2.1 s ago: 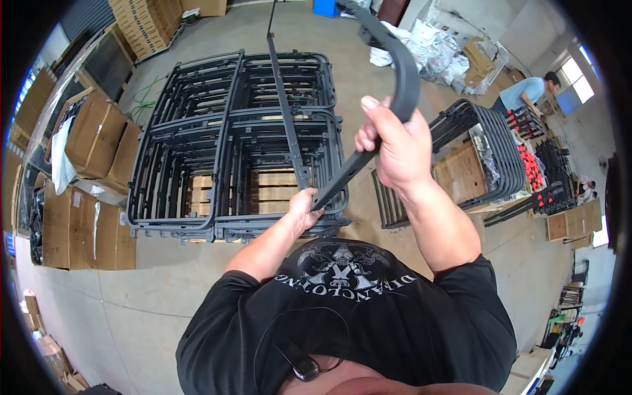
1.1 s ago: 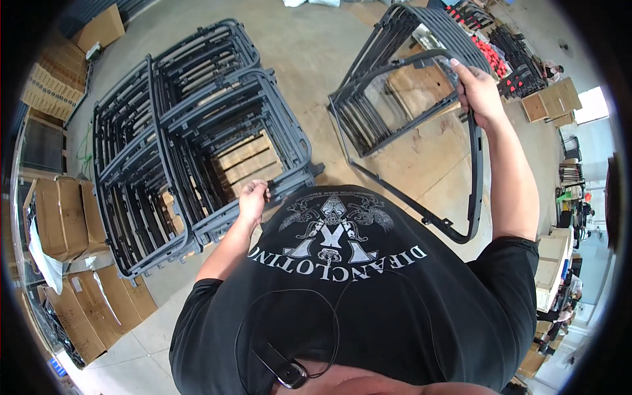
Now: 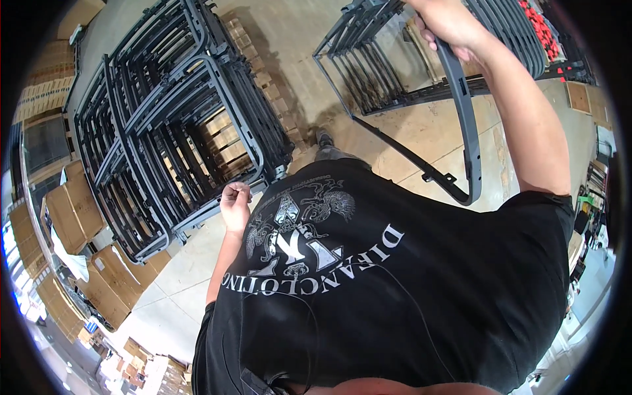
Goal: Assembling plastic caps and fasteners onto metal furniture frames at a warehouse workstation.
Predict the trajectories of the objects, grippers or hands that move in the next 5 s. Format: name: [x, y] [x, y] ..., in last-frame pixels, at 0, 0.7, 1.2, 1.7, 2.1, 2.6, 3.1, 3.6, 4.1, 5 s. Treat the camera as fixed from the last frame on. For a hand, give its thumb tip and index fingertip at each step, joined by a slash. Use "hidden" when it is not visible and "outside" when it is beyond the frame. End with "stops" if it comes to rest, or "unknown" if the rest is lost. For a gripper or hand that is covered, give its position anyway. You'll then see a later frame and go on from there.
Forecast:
dark gray metal frame: [405, 89] [408, 62] [404, 34] [411, 29] [402, 28] [408, 32] [412, 31] [399, 44] stops
dark gray metal frame: [114, 163] [114, 163] [114, 163] [114, 163] [114, 163] [114, 163] [114, 163] [114, 163] [114, 163] [100, 175]
left hand: [245, 188]/[244, 188] [250, 176]/[250, 175] [251, 180]/[251, 179] [252, 172]/[252, 171] [253, 163]/[253, 161] [255, 165]/[255, 163] [255, 172]/[256, 170] [237, 184]/[236, 184] [161, 240]/[167, 241] [95, 261]/[103, 266]
right hand: outside/[414, 12] outside outside [443, 3]/outside [431, 2]/outside [448, 11]/[451, 3] [456, 8]/[462, 0] [438, 11]/outside [307, 149]/[307, 142] [164, 209]/[169, 194]

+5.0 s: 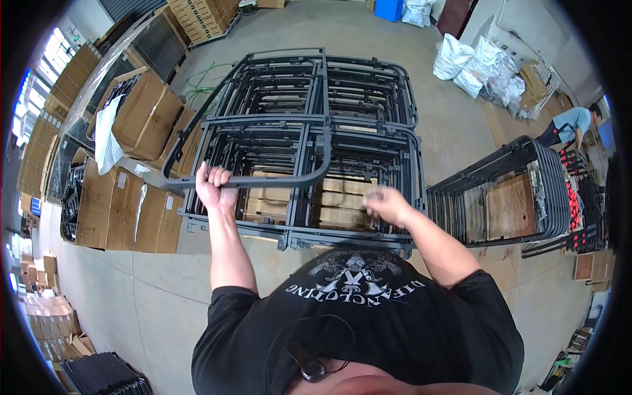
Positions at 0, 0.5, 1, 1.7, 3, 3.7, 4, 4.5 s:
dark gray metal frame: [262, 118] [278, 89] [376, 93] [482, 292] [507, 327] [505, 224] [496, 205] [504, 194]
left hand: [202, 164]/[205, 180] [307, 129]/[297, 145] [446, 203]/[437, 198] [491, 377]/[505, 366] [526, 352]/[525, 344] [537, 226]/[536, 229] [526, 193]/[524, 198] [530, 186]/[528, 190]
right hand: [364, 202]/[367, 196] [352, 169]/[350, 173] [392, 198]/[390, 206] [441, 366]/[438, 366] outside [508, 349]/[503, 349] [517, 319]/[514, 321] [526, 300]/[523, 303]

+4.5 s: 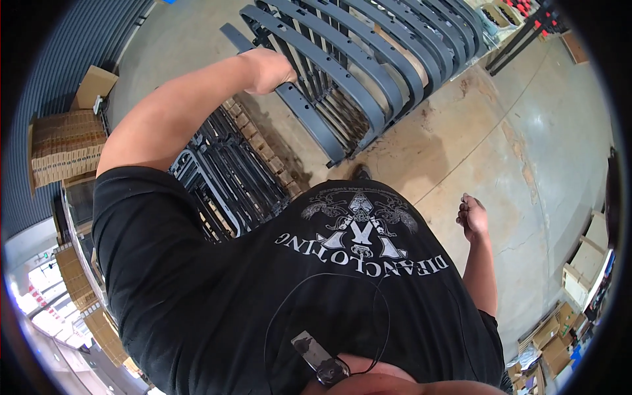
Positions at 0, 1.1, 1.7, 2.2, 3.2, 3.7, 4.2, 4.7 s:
dark gray metal frame: [291, 99] [291, 115] [291, 115] [291, 115] [291, 115] [291, 115] [291, 115] hidden
dark gray metal frame: hidden [184, 232] [193, 230] [179, 249] [143, 301] [171, 321] [186, 232] [231, 150]
left hand: [268, 82]/[280, 84] [248, 242]/[237, 234] [250, 274]/[245, 270] [200, 282]/[209, 273] [166, 261]/[173, 267] [232, 215]/[239, 217] [261, 228]/[264, 220] [239, 258]/[240, 257]
right hand: [465, 194]/[463, 201] [430, 222]/[430, 215] [228, 175]/[235, 175] [184, 199]/[187, 197] [190, 336]/[192, 343] outside [215, 215]/[218, 194] [235, 105]/[243, 100]

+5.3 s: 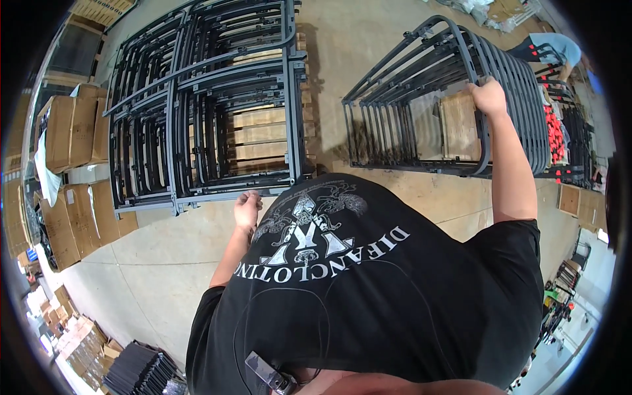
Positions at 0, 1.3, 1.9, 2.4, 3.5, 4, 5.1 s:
dark gray metal frame: [197, 47] [205, 43] [180, 23] [191, 46] [489, 121] [414, 126] [405, 108]
left hand: [254, 194]/[257, 195] [289, 221]/[291, 225] [261, 184]/[264, 187] [162, 145]/[193, 127] [392, 139]/[394, 150] [279, 196]/[285, 193] [267, 210]/[271, 207]
right hand: [469, 89]/[478, 87] outside/[285, 4] outside [186, 65]/[211, 34] [565, 218]/[571, 223] [463, 115]/[467, 116] [422, 50]/[431, 37]

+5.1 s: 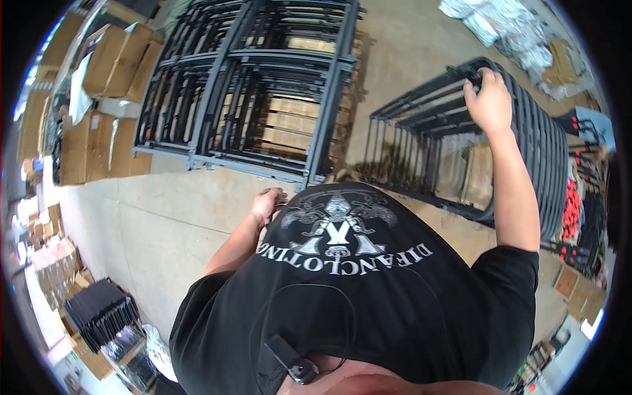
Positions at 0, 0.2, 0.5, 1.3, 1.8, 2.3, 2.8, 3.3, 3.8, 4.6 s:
dark gray metal frame: [281, 79] [281, 79] [281, 79] [271, 62] [297, 34] outside [538, 219] [464, 376] [393, 319] [412, 219]
left hand: [278, 190]/[282, 189] [264, 187]/[267, 189] [227, 168]/[232, 171] [179, 143]/[186, 152] [294, 215]/[262, 193] [81, 176]/[94, 189] [212, 144]/[214, 158] [342, 303]/[341, 296] [395, 280]/[400, 294] [472, 245]/[470, 248]
right hand: [468, 82]/[480, 73] [398, 95]/[405, 87] [332, 153]/[337, 153] [328, 139]/[329, 146] [328, 134]/[328, 149] [573, 222]/[568, 168] unknown

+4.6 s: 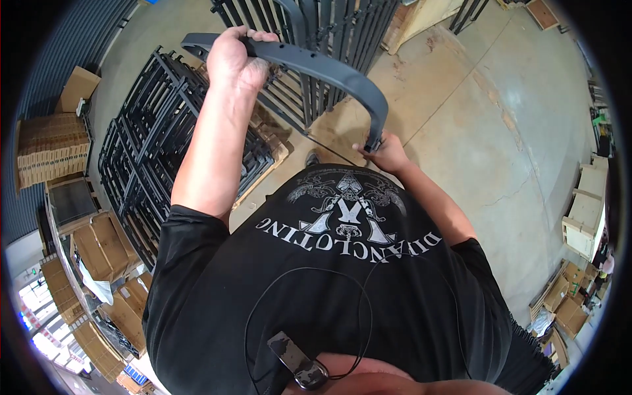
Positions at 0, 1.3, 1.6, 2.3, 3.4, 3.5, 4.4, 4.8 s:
dark gray metal frame: [296, 89] [261, 46] stops
dark gray metal frame: [130, 198] [130, 198] [130, 198] [137, 209] [84, 201] [78, 189] [94, 95] outside
left hand: [242, 30]/[246, 32] [234, 95]/[238, 100] [245, 206]/[248, 210] [164, 247]/[169, 245] [101, 235]/[101, 243] [98, 238]/[98, 246] [98, 234]/[106, 243] [188, 141]/[188, 158]
right hand: [358, 147]/[368, 141] [391, 183]/[396, 187] [411, 189]/[417, 190] [294, 171]/[299, 169] [132, 222]/[137, 227] [127, 222]/[132, 227] [106, 317]/[124, 292] outside

